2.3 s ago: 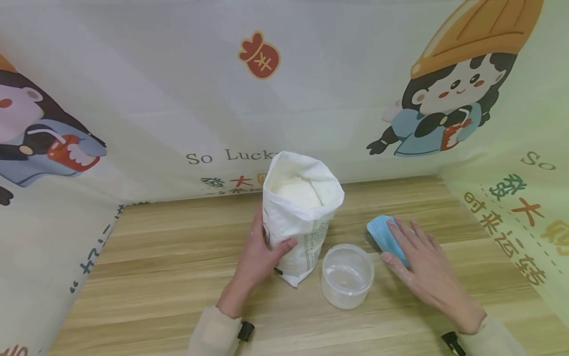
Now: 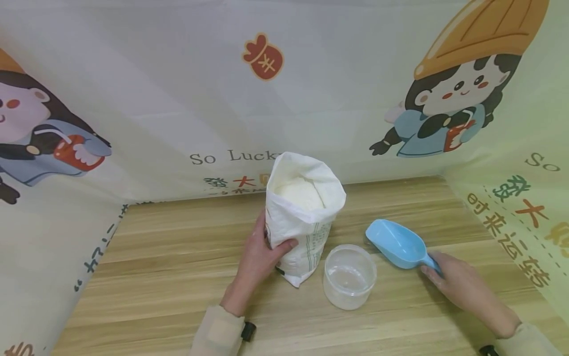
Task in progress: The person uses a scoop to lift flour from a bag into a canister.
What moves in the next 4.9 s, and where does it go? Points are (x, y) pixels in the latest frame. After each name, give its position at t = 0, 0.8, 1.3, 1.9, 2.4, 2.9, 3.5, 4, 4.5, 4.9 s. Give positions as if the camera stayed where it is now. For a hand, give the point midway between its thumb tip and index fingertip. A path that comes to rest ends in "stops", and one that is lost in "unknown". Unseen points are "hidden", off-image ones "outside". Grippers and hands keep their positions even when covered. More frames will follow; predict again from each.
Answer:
blue plastic scoop: (401, 246) (408, 227) (400, 206) (357, 182) (332, 178) (324, 186) (316, 189) (312, 190) stops
right hand: (408, 262) (413, 240) (410, 222) (384, 189) (358, 174) (349, 176) (343, 181) (335, 186) (324, 192) (322, 194)

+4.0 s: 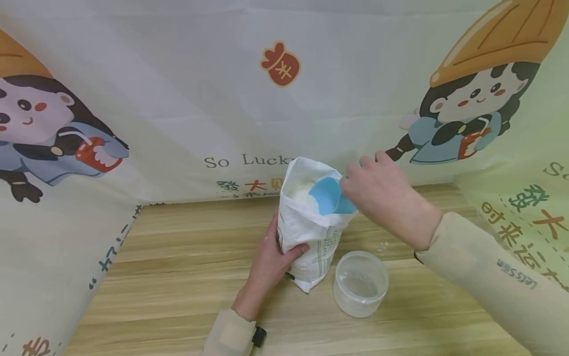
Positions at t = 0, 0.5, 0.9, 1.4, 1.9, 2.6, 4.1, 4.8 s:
blue plastic scoop: (331, 196) (327, 197) (325, 197) (325, 198) (329, 194) (334, 191) (387, 194) (418, 216)
right hand: (347, 191) (336, 197) (334, 199) (337, 203) (343, 199) (349, 197) (403, 201) (432, 221)

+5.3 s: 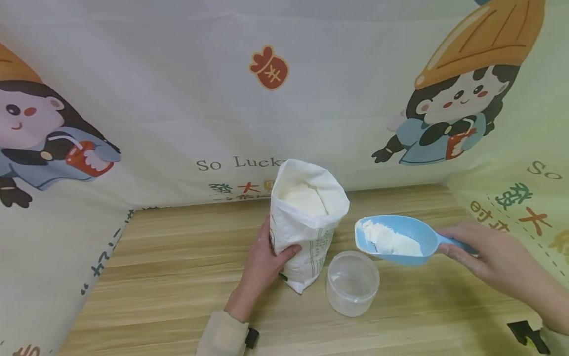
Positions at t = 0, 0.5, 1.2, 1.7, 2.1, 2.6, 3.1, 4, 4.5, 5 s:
blue plastic scoop: (404, 240) (394, 255) (388, 261) (384, 260) (380, 260) (374, 261) (370, 261) (372, 257) (388, 255) (399, 236)
right hand: (419, 240) (407, 249) (398, 250) (397, 252) (391, 245) (381, 247) (382, 239) (386, 243) (404, 249) (415, 233)

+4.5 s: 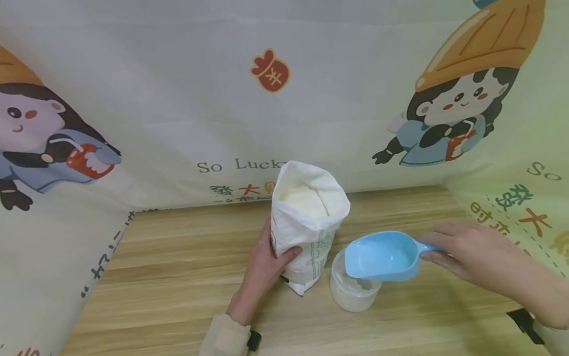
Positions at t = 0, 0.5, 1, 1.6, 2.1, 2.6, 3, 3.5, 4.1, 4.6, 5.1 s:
blue plastic scoop: (389, 256) (400, 238) (396, 218) (365, 195) (343, 191) (331, 186) (328, 194) (321, 196) (313, 199) stops
right hand: (405, 250) (416, 234) (410, 220) (382, 199) (359, 192) (347, 183) (347, 183) (334, 188) (325, 194) (321, 201) (321, 203)

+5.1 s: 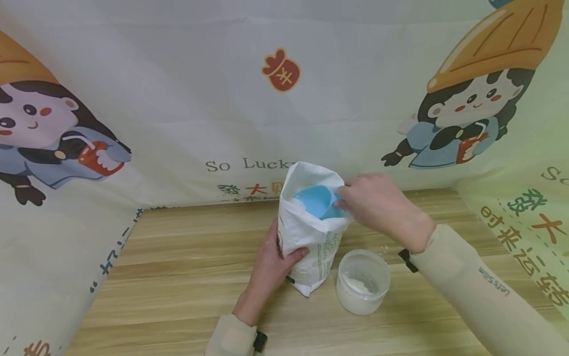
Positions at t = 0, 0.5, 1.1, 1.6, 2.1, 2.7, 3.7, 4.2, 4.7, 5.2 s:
blue plastic scoop: (321, 201) (323, 201) (325, 201) (327, 198) (328, 196) (330, 195) (362, 188) (387, 198) (407, 204) (416, 228)
right hand: (329, 204) (337, 206) (339, 204) (342, 204) (345, 204) (347, 205) (377, 199) (401, 206) (418, 213) (431, 230)

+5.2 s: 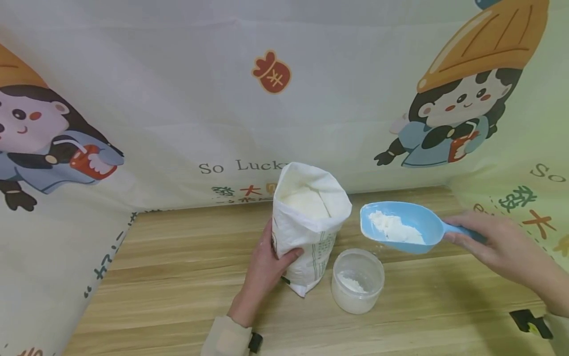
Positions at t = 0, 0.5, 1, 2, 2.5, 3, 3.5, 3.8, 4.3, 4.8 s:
blue plastic scoop: (409, 226) (405, 242) (395, 252) (388, 257) (383, 258) (382, 259) (377, 261) (376, 260) (376, 257) (378, 255)
right hand: (424, 228) (420, 238) (409, 247) (400, 246) (393, 245) (389, 244) (385, 247) (385, 247) (390, 243) (394, 239)

